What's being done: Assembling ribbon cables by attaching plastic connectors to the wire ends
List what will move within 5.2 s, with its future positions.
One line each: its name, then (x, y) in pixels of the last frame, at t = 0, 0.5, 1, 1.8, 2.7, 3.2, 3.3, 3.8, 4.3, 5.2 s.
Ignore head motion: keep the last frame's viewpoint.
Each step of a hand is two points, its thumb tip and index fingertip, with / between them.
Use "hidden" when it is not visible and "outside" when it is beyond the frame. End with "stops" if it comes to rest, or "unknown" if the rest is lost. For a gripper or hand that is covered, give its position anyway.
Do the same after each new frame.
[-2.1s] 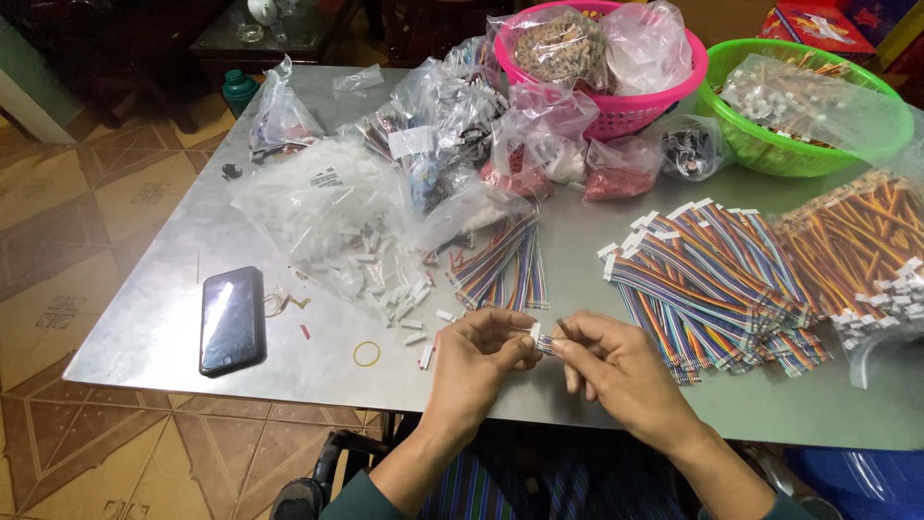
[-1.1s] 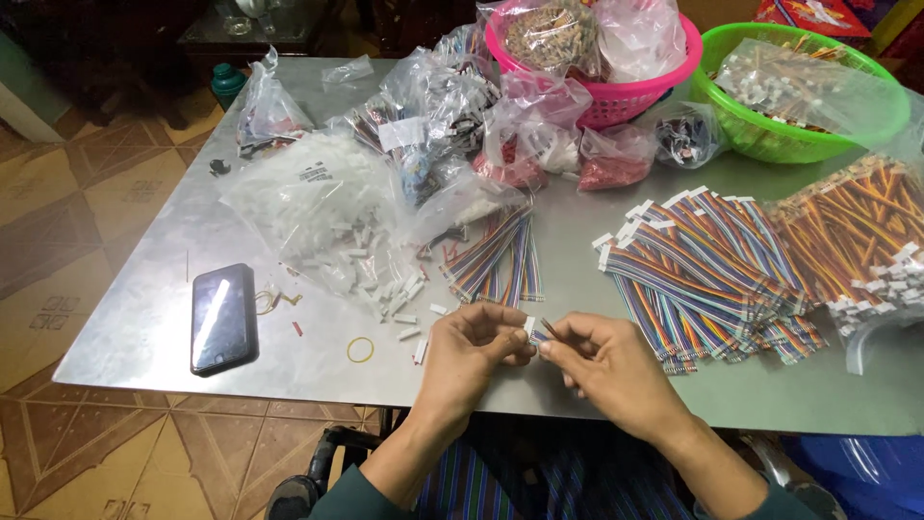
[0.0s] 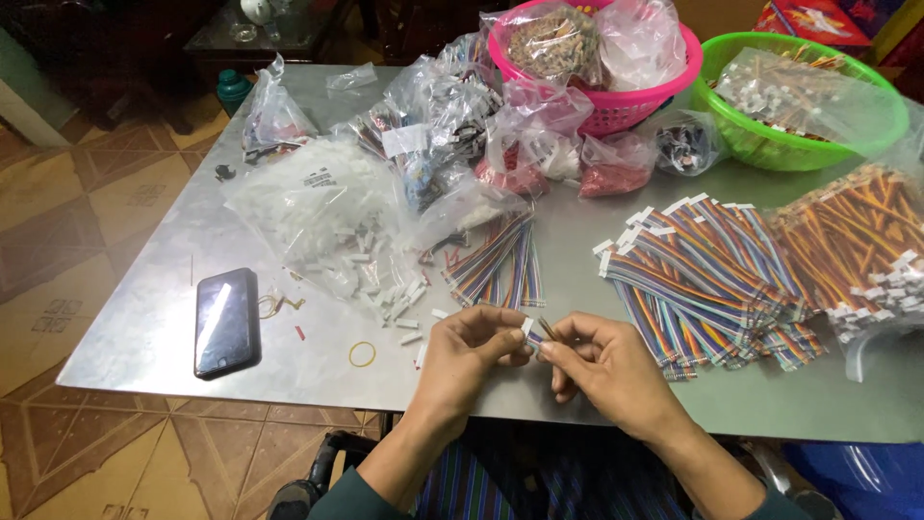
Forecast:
rainbow ribbon cable: (546, 339) (581, 394) (560, 348) (550, 349) (547, 347) (547, 344) (544, 344) (541, 342) (545, 340) (559, 388)
left hand: (525, 332)/(524, 325) (534, 344)/(530, 327) (532, 343)/(528, 326) (524, 336)/(525, 332) (524, 325)/(526, 350) stops
right hand: (539, 347)/(542, 357) (536, 353)/(535, 357) (537, 354)/(544, 363) (534, 356)/(534, 361) (533, 352)/(542, 371) (530, 350)/(539, 366) (529, 351)/(528, 362) (527, 347)/(530, 365) (533, 343)/(522, 349) (532, 345)/(529, 361)

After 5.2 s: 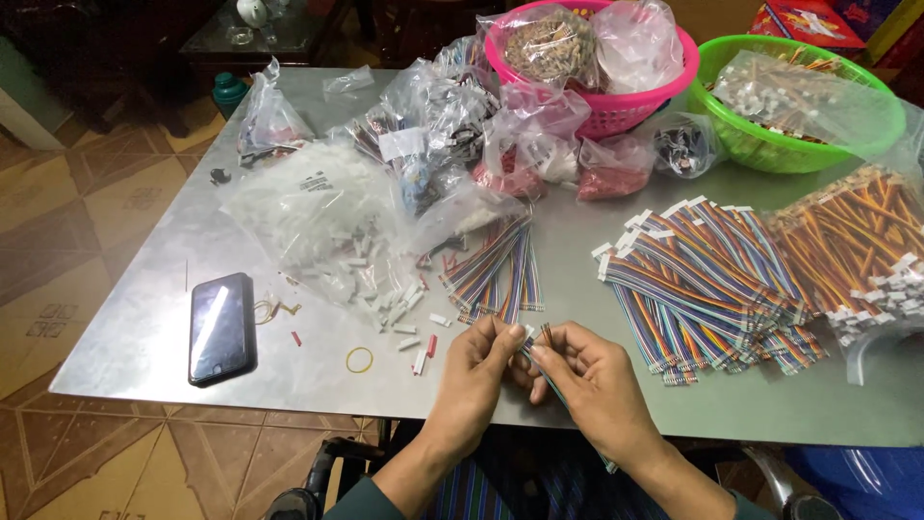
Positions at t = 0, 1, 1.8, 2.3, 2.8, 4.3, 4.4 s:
rainbow ribbon cable: (559, 391) (565, 412) (563, 418) (580, 404) (562, 384) (581, 407) (588, 423)
left hand: (523, 325)/(520, 352) (533, 346)/(535, 321) (537, 349)/(535, 332) (538, 349)/(531, 335) (530, 333)/(531, 354) (537, 356)/(529, 365) (535, 353)/(532, 368)
right hand: (531, 349)/(529, 365) (538, 355)/(536, 357) (544, 354)/(553, 364) (538, 355)/(548, 364) (539, 357)/(538, 366) (542, 356)/(541, 364) (541, 357)/(530, 357)

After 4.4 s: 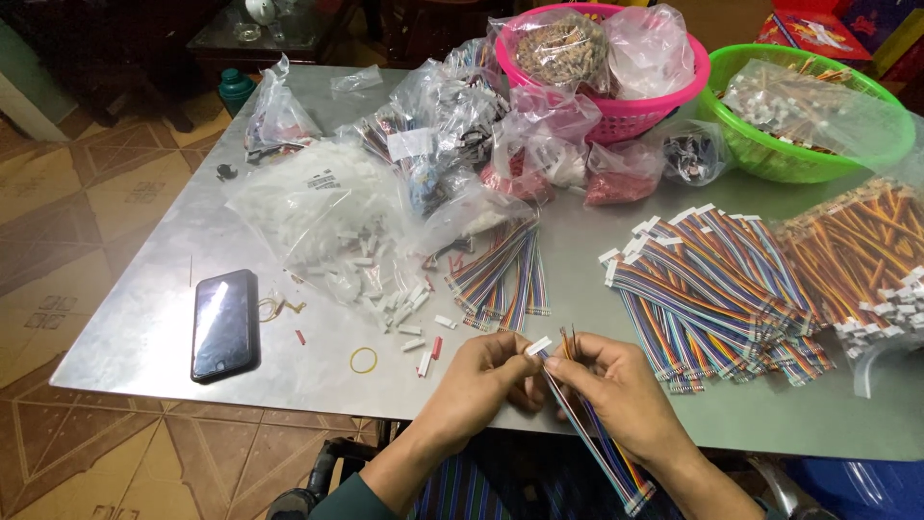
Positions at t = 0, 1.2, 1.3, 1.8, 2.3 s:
rainbow ribbon cable: (592, 429) (580, 413) (577, 409) (586, 433) (577, 438)
left hand: (539, 358)/(536, 373) (535, 343)/(528, 364) (531, 338)/(526, 362) (546, 363)/(546, 351) (547, 363)/(549, 352)
right hand: (546, 362)/(534, 362) (543, 362)/(544, 382) (542, 361)/(538, 375) (546, 375)/(544, 378) (546, 377)/(551, 393)

